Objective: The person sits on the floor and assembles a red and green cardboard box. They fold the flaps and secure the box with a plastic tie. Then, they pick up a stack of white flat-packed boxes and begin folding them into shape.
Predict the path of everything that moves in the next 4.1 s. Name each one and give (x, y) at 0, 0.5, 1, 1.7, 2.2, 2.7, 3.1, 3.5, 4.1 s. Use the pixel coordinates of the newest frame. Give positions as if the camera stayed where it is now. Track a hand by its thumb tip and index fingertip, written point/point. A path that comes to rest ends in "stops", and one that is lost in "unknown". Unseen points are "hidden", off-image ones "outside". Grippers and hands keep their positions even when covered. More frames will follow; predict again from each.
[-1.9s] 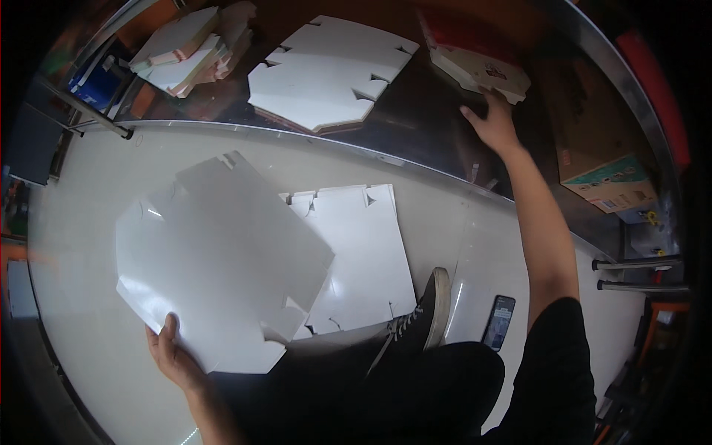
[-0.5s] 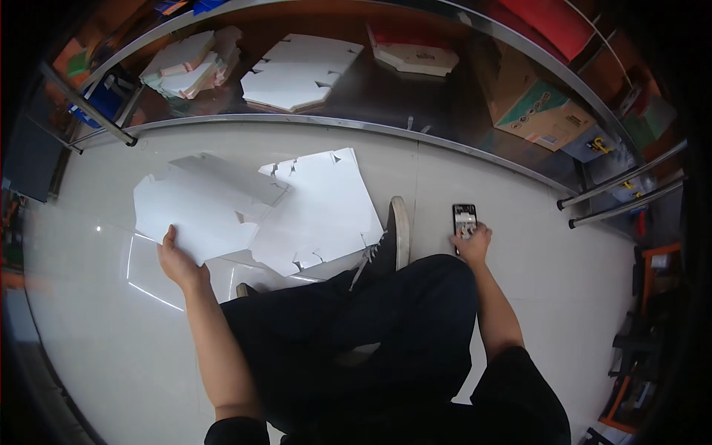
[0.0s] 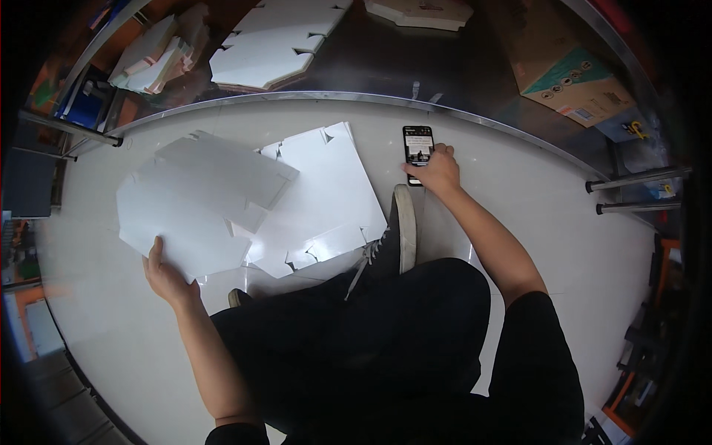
bunch of flat box blanks, white with red and green print: (202, 204) (181, 200) (215, 181) (255, 179) (250, 176) (224, 197) (212, 193) (224, 185) (195, 225)
black smartphone: (419, 155) (399, 158) stops
left hand: (157, 240)/(157, 233) (147, 258)/(133, 241) (156, 228)/(154, 233) (209, 219)/(196, 210) (196, 222)/(193, 215) (142, 264)/(144, 231) (147, 273)/(144, 235) (153, 258)/(143, 234) (131, 232)/(124, 228)
right hand: (408, 169)/(436, 155) (383, 154)/(406, 144) (300, 179)/(311, 150) (318, 173)/(335, 148) (318, 169)/(337, 146) (314, 194)/(304, 167) (316, 179)/(307, 148) (319, 163)/(318, 145) (259, 276)/(254, 251)

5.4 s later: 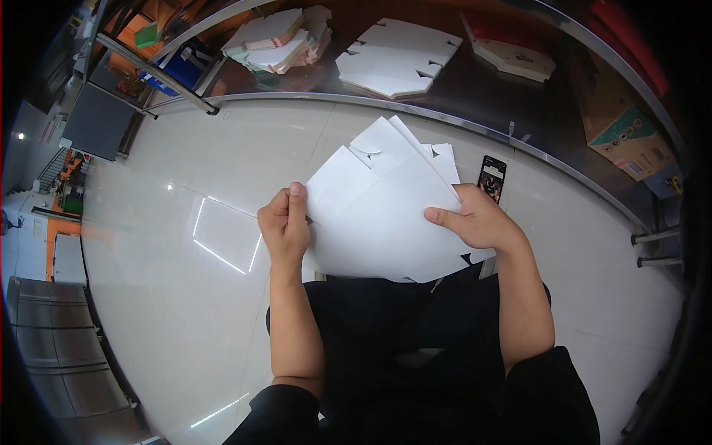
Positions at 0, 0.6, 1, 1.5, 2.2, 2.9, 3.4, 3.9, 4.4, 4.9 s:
bunch of flat box blanks, white with red and green print: (380, 209) (383, 210) (371, 175) (373, 168) (374, 170) (368, 171) (367, 155) (361, 158) (389, 172) (381, 166)
left hand: (301, 186)/(304, 201) (292, 182)/(303, 219) (224, 188)/(239, 171) (291, 178)/(282, 174) (308, 170)/(290, 183) (305, 183)/(286, 181) (304, 184)/(276, 178) (279, 196)/(246, 171) (337, 200)/(295, 163) (317, 197)/(281, 167)
right hand: (428, 214)/(424, 200) (427, 214)/(422, 203) (435, 193)/(430, 181) (440, 169)/(451, 151) (434, 174)/(451, 154) (428, 174)/(448, 154) (424, 176)/(430, 155) (442, 181)/(430, 163) (473, 145)/(460, 152) (445, 147)/(455, 160)

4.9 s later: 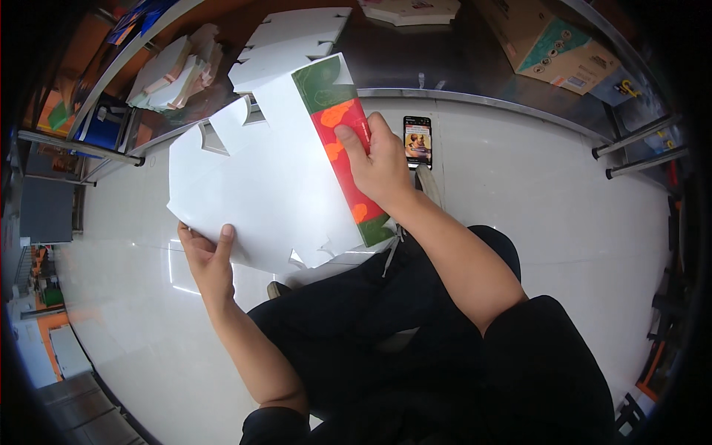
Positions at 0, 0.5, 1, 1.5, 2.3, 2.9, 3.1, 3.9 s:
bunch of flat box blanks, white with red and green print: (278, 172) (268, 183) (265, 185) (277, 194) (300, 160) (296, 171) (308, 162) (283, 205)
left hand: (230, 224)/(193, 207) (207, 233)/(190, 226) (206, 238)/(190, 225) (218, 254)/(196, 231) (258, 197)/(247, 193) (265, 211)/(256, 203) (261, 214)/(253, 205) (279, 229)/(269, 223)
right hand: (334, 129)/(355, 137) (352, 125)/(344, 142) (348, 122)/(336, 154) (366, 111)/(343, 137) (395, 110)/(359, 114) (360, 121)/(346, 130) (356, 122)/(335, 138) (311, 160)/(306, 174)

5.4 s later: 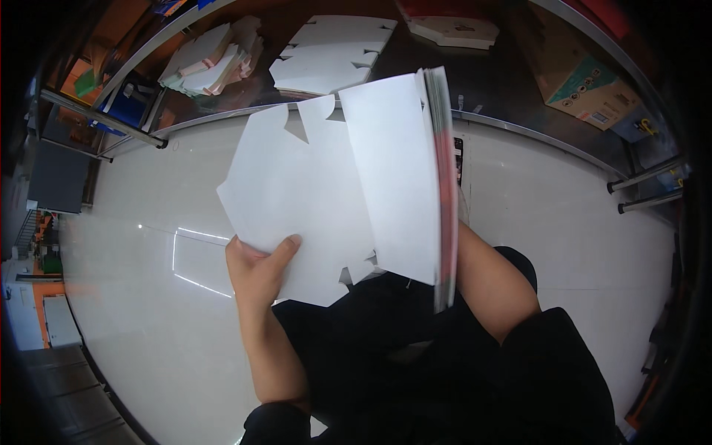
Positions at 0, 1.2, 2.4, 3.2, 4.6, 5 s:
bunch of flat box blanks, white with red and green print: (339, 195) (319, 182) (346, 196) (331, 171) (289, 172) (277, 147)
left hand: (294, 235)/(283, 220) (313, 220)/(296, 210) (273, 232)/(270, 222) (244, 192)/(227, 202) (227, 198)/(247, 208) (223, 198)/(244, 201)
right hand: (365, 198)/(364, 193) (336, 230)/(347, 160) (394, 179)/(400, 158) (393, 142)/(391, 134) (395, 195)/(390, 134) (388, 164)/(393, 137)

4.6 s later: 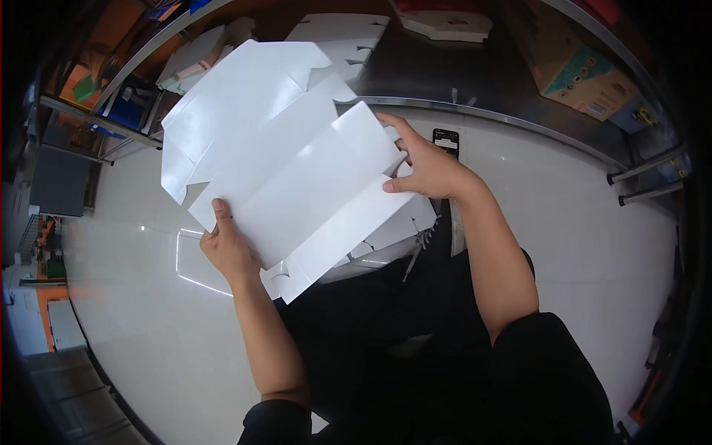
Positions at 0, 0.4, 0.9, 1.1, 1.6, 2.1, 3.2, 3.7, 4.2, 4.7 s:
bunch of flat box blanks, white with red and green print: (284, 167) (272, 143) (269, 139) (279, 135) (278, 151) (286, 159) (340, 133) (339, 122) (344, 117) (332, 134)
left hand: (223, 194)/(244, 204) (219, 194)/(240, 197) (220, 196)/(248, 202) (235, 198)/(258, 207) (239, 202)/(255, 202) (234, 206)/(244, 202) (255, 205)/(265, 201) (285, 223)/(279, 207) (285, 201)/(266, 187) (287, 198)/(271, 195)
right hand: (390, 187)/(384, 127) (383, 157)/(387, 129) (381, 152)/(393, 125) (387, 155)/(402, 129) (381, 156)/(389, 148) (378, 172)/(388, 167) (380, 179)/(375, 163) (381, 165)/(375, 153) (380, 158)/(378, 150) (370, 181)/(376, 174)

